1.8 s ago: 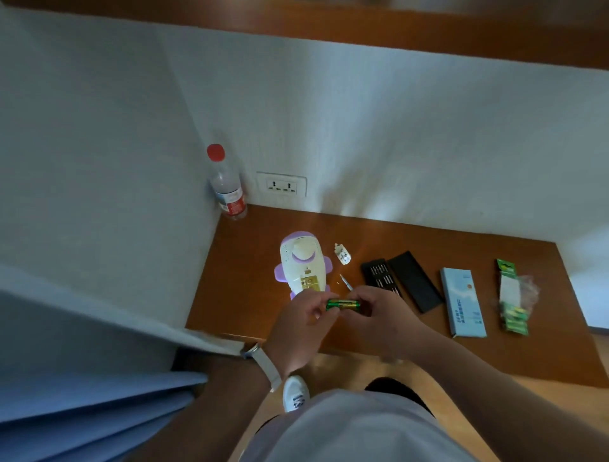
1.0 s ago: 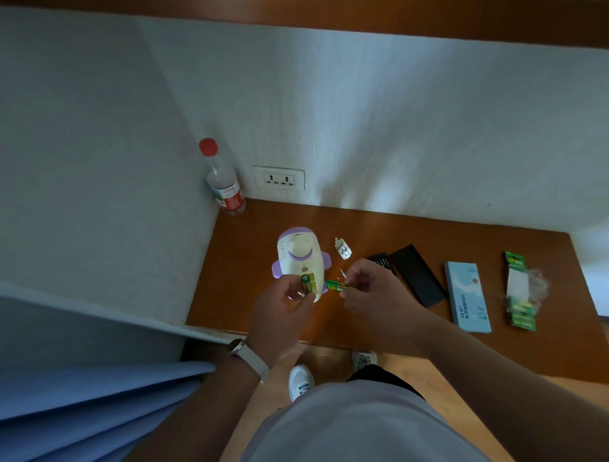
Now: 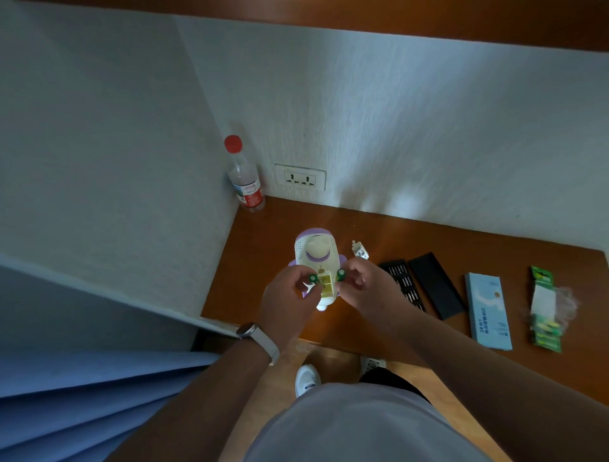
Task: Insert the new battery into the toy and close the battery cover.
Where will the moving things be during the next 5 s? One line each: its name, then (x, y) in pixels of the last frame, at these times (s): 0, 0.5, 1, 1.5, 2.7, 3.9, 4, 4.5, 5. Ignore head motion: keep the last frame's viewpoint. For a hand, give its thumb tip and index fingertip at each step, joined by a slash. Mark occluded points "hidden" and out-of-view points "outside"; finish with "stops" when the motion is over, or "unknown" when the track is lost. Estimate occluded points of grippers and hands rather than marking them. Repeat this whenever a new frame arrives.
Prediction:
green AA battery: (341, 275) (330, 281) (324, 280) stops
right hand: (333, 284)/(338, 280) (326, 287)/(324, 277) (326, 286)/(324, 278) (349, 290)/(348, 285) (331, 297)/(332, 289) (325, 296)/(329, 278) (325, 295)/(329, 279) (324, 295)/(329, 278) (326, 296)/(333, 286)

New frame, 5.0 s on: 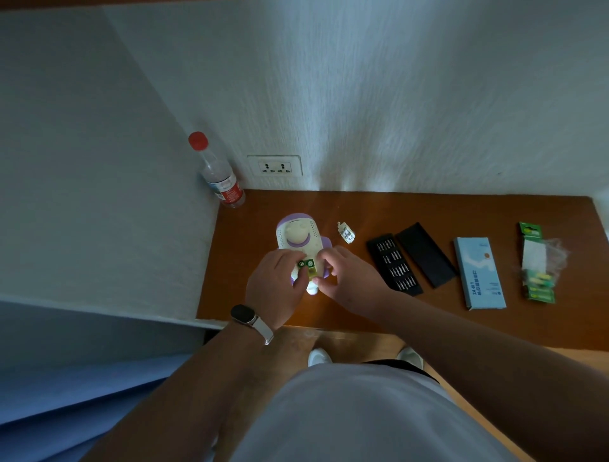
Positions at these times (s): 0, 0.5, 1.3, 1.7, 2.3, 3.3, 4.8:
left hand: (304, 273)/(299, 260) (302, 272)/(301, 255) (303, 280)/(301, 268) (302, 277)/(294, 269) (300, 274)/(296, 262) (300, 262)/(291, 254) (564, 304)/(552, 282)
right hand: (312, 281)/(318, 270) (314, 279)/(318, 266) (314, 279)/(319, 264) (310, 279)/(318, 268) (313, 273)/(322, 263) (315, 273)/(323, 267) outside/(598, 284)

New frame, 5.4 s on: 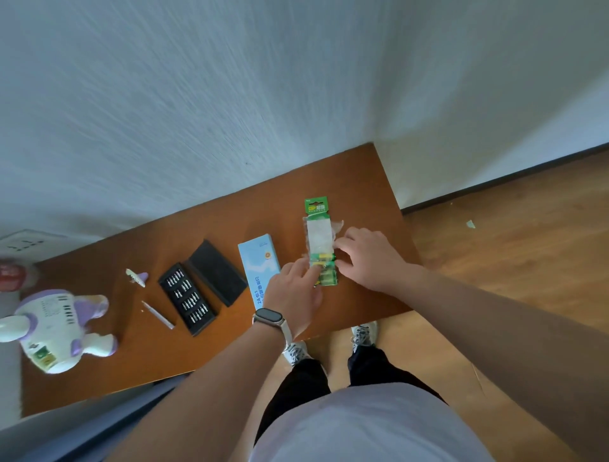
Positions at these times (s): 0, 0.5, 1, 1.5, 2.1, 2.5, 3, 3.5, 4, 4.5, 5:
green AA battery: hidden hidden hidden hidden (337, 259) (340, 262) (269, 278) (139, 332) (56, 389) (22, 400) (3, 392)
green AA battery: hidden hidden hidden (341, 257) (348, 260) (356, 263) (291, 276) (167, 329) (95, 363) (67, 374) (42, 361)
green battery blister pack: (321, 240) (321, 240) (326, 241) (328, 241) (326, 242) (330, 237) (337, 235) stops
left hand: (318, 291)/(316, 274) (315, 287)/(318, 269) (313, 285)/(318, 267) (315, 286)/(317, 272) (315, 284)/(317, 269) (327, 269)/(323, 254) (272, 274)/(267, 267) (140, 326)/(136, 325) (54, 378)/(39, 383) (27, 388)/(4, 396) (9, 384)/outside
right hand: (336, 259)/(334, 245) (323, 261)/(326, 249) (324, 262)/(327, 248) (335, 261)/(337, 247) (337, 261)/(336, 251) (341, 266)/(340, 257) (277, 288)/(272, 275) (153, 340)/(146, 324) (88, 376)/(79, 363) (59, 385)/(71, 382) (30, 380)/(41, 364)

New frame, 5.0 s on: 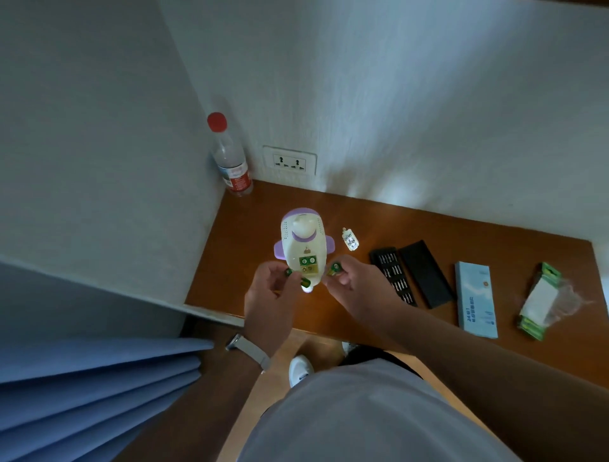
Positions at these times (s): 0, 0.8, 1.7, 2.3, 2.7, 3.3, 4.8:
green AA battery: (298, 277) (299, 259) (310, 269) (309, 270) (306, 268) (304, 269) (310, 260)
green AA battery: (335, 270) (321, 260) (327, 268) (320, 266) (316, 267) (313, 268) (319, 259)
left hand: (298, 273)/(290, 272) (298, 257)/(291, 259) (311, 277)/(305, 267) (309, 272)/(301, 263) (305, 272)/(299, 264) (307, 277)/(297, 261) (309, 247)/(294, 234)
right hand: (321, 279)/(323, 271) (310, 271)/(311, 261) (316, 275)/(318, 266) (313, 275)/(311, 262) (308, 278)/(309, 266) (311, 278)/(312, 265) (348, 241)/(351, 233)

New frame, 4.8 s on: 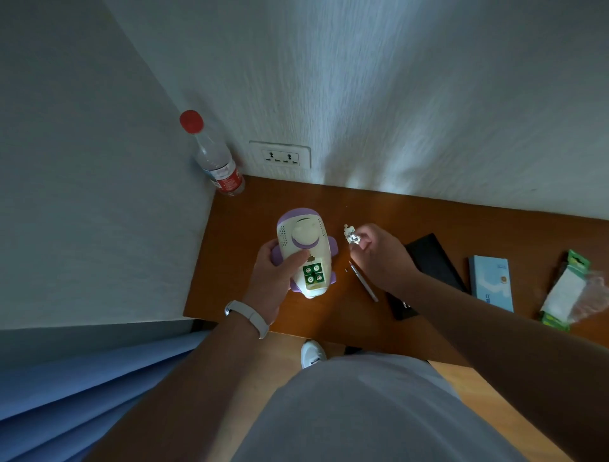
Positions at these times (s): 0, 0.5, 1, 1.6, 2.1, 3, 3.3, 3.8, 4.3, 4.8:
white and purple toy: (305, 251) (299, 248) (298, 245) (296, 245) (297, 245) (284, 268) (287, 266) (294, 257) (296, 250) (299, 234)
white and purple battery cover: (352, 235) (351, 233) (347, 235) (350, 242) (345, 267) (303, 301) (303, 300) (307, 297) (313, 286) (317, 274)
left hand: (307, 255)/(290, 239) (301, 251)/(282, 237) (299, 249)/(280, 233) (299, 248)/(279, 228) (298, 248)/(279, 227) (297, 268)/(271, 241) (297, 271)/(271, 240) (300, 263)/(275, 231) (299, 265)/(283, 224) (303, 255)/(281, 209)
right hand: (350, 244)/(353, 233) (347, 236)/(356, 220) (348, 230)/(347, 231) (349, 242)/(357, 233) (356, 257)/(338, 256) (302, 286)/(293, 275) (303, 286)/(307, 272) (299, 291)/(305, 228) (312, 277)/(305, 226) (316, 263)/(316, 204)

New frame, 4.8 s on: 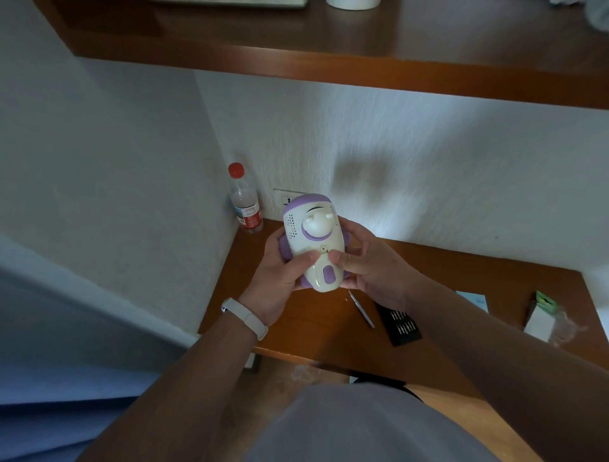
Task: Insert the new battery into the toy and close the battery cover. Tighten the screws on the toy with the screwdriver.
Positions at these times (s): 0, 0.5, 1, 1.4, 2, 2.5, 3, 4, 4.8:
white and purple toy: (314, 242) (312, 244) (310, 249) (307, 250) (304, 242) (305, 262) (303, 276) stops
white and purple battery cover: (327, 270) (324, 271) (323, 273) (321, 274) (318, 267) (317, 283) (312, 295) (307, 287) (307, 287)
thin silver screwdriver: (362, 310) (362, 310) (362, 310) (362, 310) (362, 310) hidden hidden (356, 301) (395, 284)
left hand: (318, 254)/(301, 228) (317, 261)/(297, 231) (315, 262)/(297, 235) (313, 264)/(294, 237) (308, 257)/(289, 229) (311, 271)/(296, 249) (307, 287)/(299, 263) (301, 275)/(293, 263) (362, 306)/(363, 293)
right hand: (327, 259)/(327, 222) (320, 265)/(324, 224) (319, 266)/(321, 232) (316, 270)/(316, 233) (312, 263)/(315, 226) (312, 277)/(317, 246) (308, 287)/(314, 266) (358, 309)/(364, 312) (391, 297)/(397, 301)

